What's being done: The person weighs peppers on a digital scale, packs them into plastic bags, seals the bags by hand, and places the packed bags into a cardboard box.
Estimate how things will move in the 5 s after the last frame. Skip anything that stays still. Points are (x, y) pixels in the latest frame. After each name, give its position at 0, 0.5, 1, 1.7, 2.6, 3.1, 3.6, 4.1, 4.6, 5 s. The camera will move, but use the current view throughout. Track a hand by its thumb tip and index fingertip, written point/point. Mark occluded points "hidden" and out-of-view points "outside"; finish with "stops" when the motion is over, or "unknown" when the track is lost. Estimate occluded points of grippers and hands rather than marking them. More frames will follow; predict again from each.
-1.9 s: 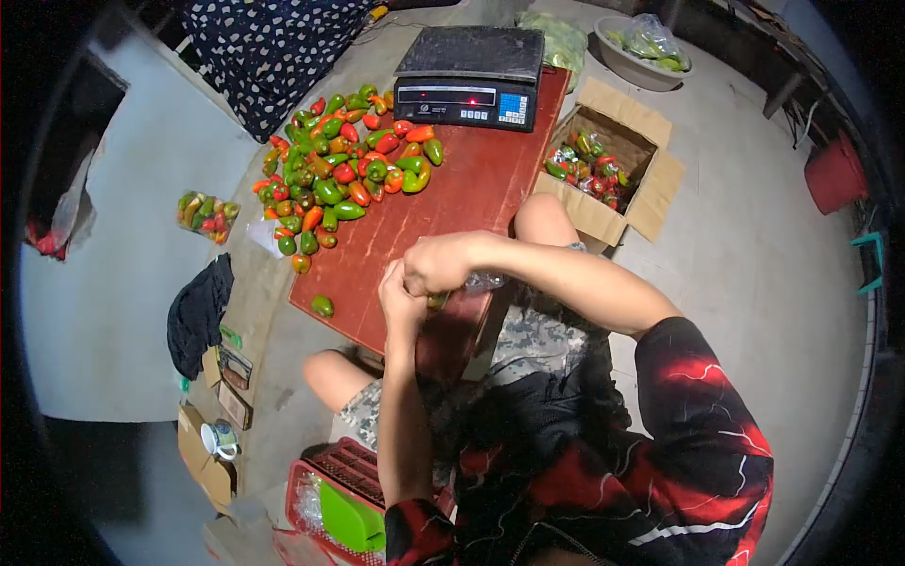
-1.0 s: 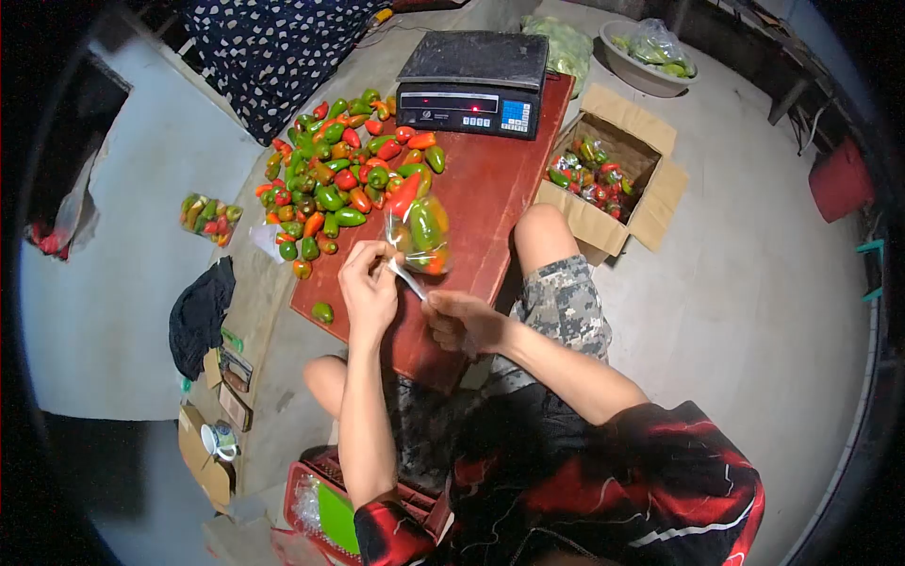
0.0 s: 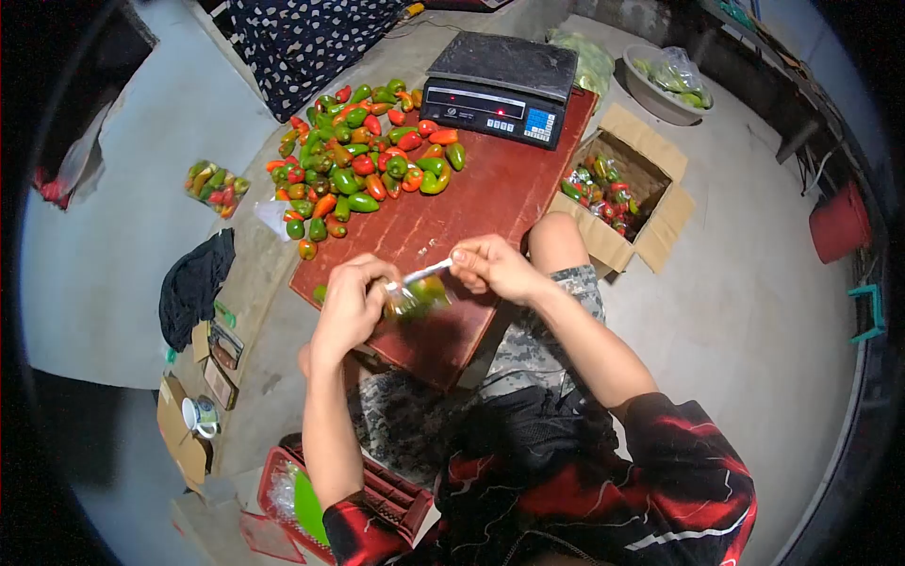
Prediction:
clear plastic bag filled with peppers: (419, 297) (407, 288) (413, 290) (422, 303) (432, 291) (431, 287) (435, 291) (430, 304) (436, 314) (440, 307)
left hand: (388, 282)/(389, 277) (382, 284)/(388, 278) (387, 284)/(390, 274) (395, 293)/(398, 278) (408, 281)/(413, 278) (417, 283)/(419, 279) (417, 287)/(422, 284) (404, 282)/(419, 290) (411, 284)/(426, 291) (414, 284)/(419, 276)
right hand: (449, 259)/(458, 280) (451, 280)/(439, 278) (443, 268)/(436, 264) (439, 268)/(435, 266) (428, 270)/(424, 270) (421, 290)/(421, 280) (428, 292)/(420, 282) (427, 295)/(425, 289) (426, 300)/(426, 293) (427, 291)/(428, 280)

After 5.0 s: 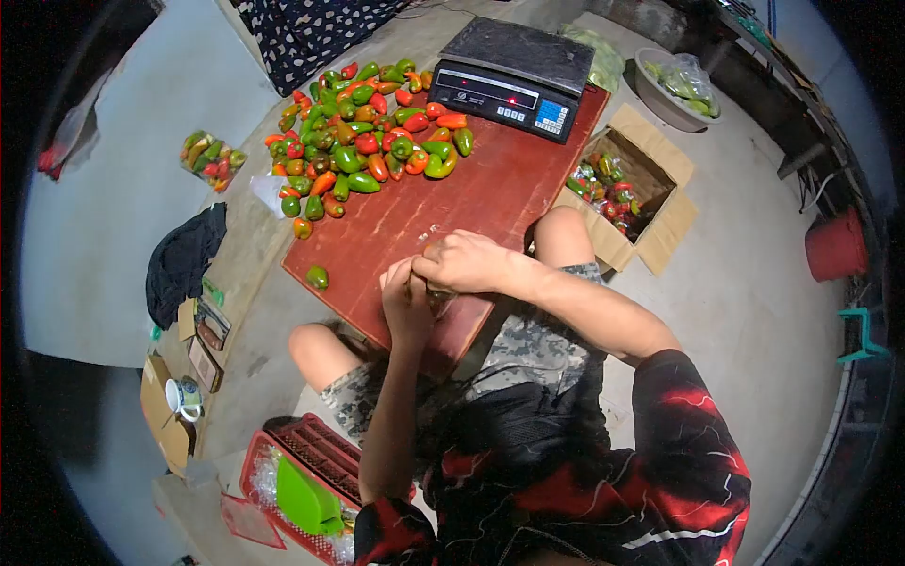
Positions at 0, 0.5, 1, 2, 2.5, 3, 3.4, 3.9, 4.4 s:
clear plastic bag filled with peppers: (440, 296) (449, 289) (457, 258) (656, 205) (629, 209) (597, 163) hidden hidden hidden
left hand: (416, 271)/(421, 262) (417, 269)/(434, 259) (418, 243)/(459, 229) (323, 247)/(318, 238) (362, 196)/(358, 194) (314, 190)/(315, 184) (226, 242)/(229, 238) (218, 252)/(222, 249) (223, 247)/(226, 242)
right hand: (430, 279)/(432, 267) (435, 275)/(438, 256) (490, 229)/(493, 208) (649, 202)/(665, 204) (618, 202)/(648, 202) (612, 89)/(612, 90) (333, 168)/(341, 165) (270, 202)/(269, 198) (272, 203)/(274, 198)

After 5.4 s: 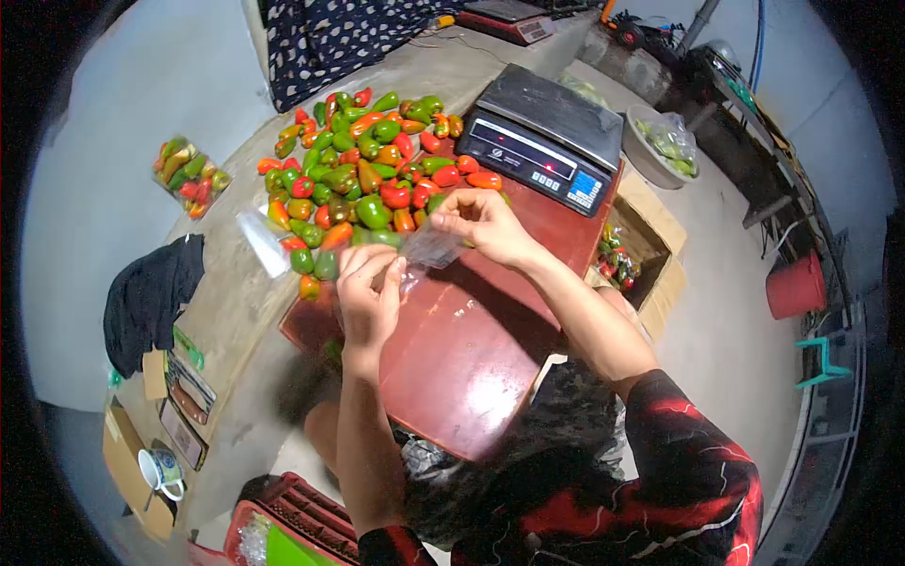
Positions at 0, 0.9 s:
empty clear plastic bag: (426, 252) (428, 223)
left hand: (402, 265)/(398, 258) (334, 235)/(339, 234)
right hand: (428, 225)/(434, 228) (511, 207)/(505, 201)

